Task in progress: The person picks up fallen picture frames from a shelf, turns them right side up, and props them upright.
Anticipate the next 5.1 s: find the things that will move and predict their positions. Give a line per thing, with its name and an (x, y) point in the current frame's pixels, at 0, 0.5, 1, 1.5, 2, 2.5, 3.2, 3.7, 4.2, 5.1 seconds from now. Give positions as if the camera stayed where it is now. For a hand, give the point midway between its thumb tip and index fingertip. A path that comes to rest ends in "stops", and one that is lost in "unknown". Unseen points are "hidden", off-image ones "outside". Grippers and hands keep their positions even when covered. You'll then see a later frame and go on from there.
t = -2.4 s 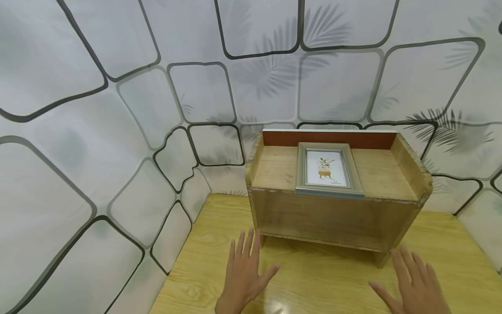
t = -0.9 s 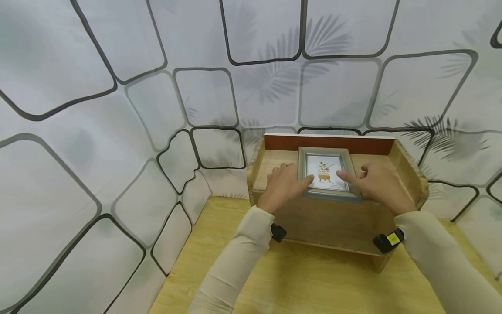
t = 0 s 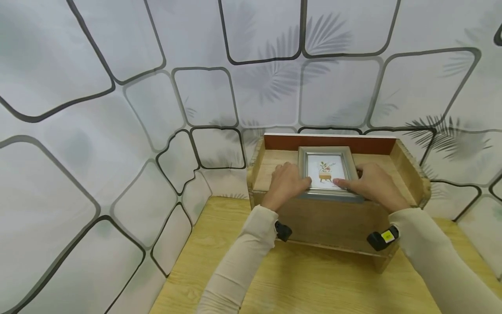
silver picture frame with plant print: (327, 173) (331, 161) (334, 145) (338, 138) stops
left hand: (301, 182) (306, 174) (310, 156) (311, 146) (308, 148) (305, 144) (307, 146) (308, 151) (312, 155) (322, 160)
right hand: (340, 178) (347, 166) (351, 155) (356, 146) (357, 146) (364, 132) (327, 110) (325, 114) (326, 117) (331, 117)

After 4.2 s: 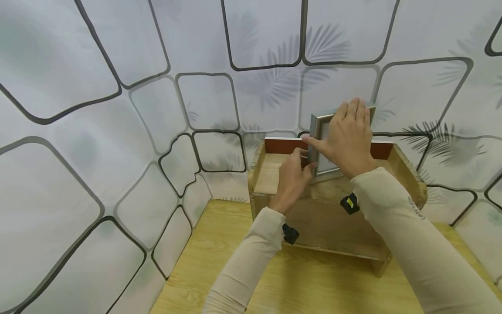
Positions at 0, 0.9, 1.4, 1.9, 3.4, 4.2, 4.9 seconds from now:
silver picture frame with plant print: (339, 144) (338, 144) (340, 145) (344, 149) (325, 149) stops
left hand: (312, 158) (322, 163) (326, 164) (331, 174) (301, 171) (305, 166) (330, 167)
right hand: (326, 121) (330, 122) (334, 121) (341, 123) (309, 125) (313, 107) (316, 101)

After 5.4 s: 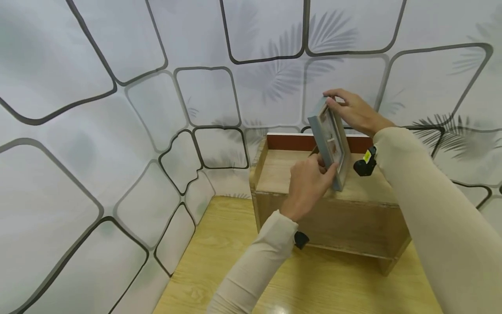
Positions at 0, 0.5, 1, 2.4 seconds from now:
silver picture frame with plant print: (330, 143) (333, 142) (338, 140) (345, 141)
left hand: (332, 164) (326, 164) (318, 157) (315, 149)
right hand: (323, 97) (333, 98) (345, 96) (362, 98)

